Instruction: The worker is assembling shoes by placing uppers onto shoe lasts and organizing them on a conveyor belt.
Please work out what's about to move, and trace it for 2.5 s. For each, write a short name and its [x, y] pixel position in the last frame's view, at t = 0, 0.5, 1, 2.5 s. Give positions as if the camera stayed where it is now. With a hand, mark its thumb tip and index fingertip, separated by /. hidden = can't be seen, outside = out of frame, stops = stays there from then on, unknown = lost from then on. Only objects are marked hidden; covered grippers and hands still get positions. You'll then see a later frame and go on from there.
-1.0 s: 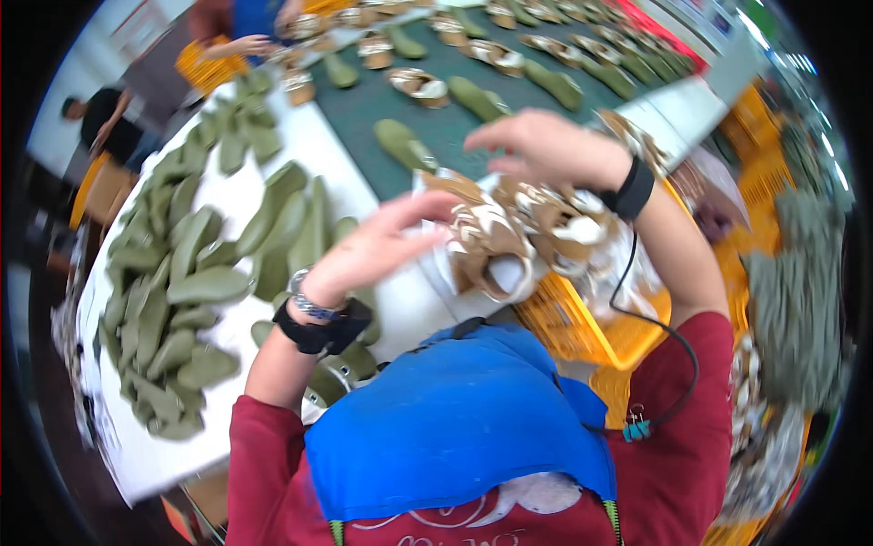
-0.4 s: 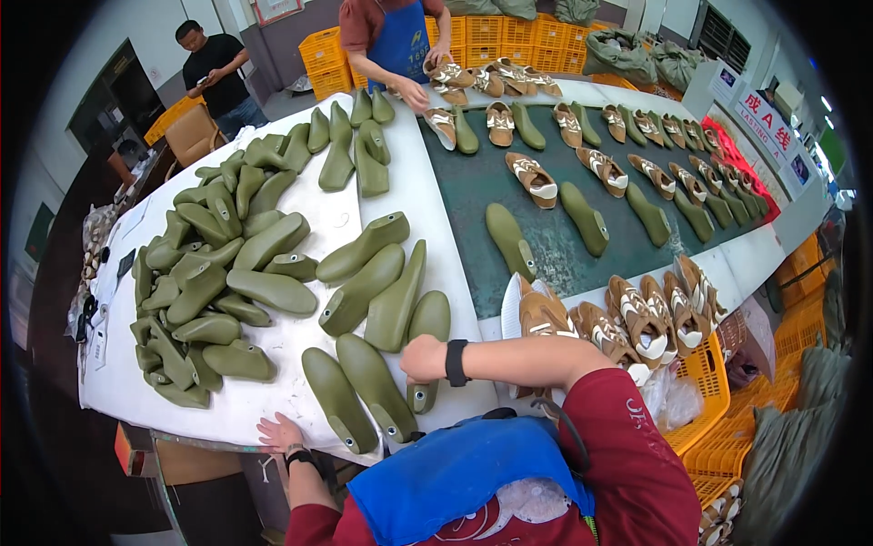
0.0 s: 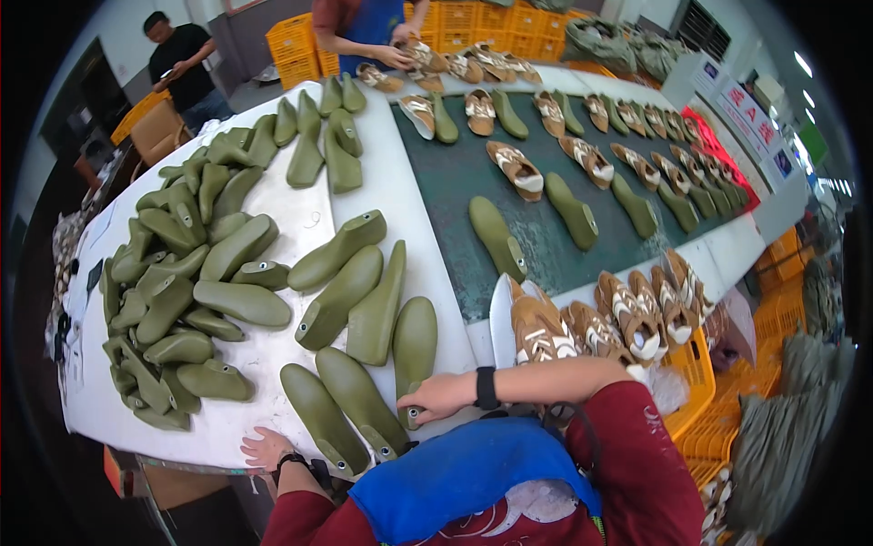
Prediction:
brown shoe upper with white laces: [543, 336] [534, 353] [551, 345] [327, 218]
left hand: [258, 428]/[244, 440] [261, 418]/[248, 425] [262, 411]/[248, 415] [264, 433]/[250, 443]
right hand: [419, 422]/[407, 405] [550, 417]/[556, 373] [580, 415]/[584, 396] [351, 214]/[348, 207]

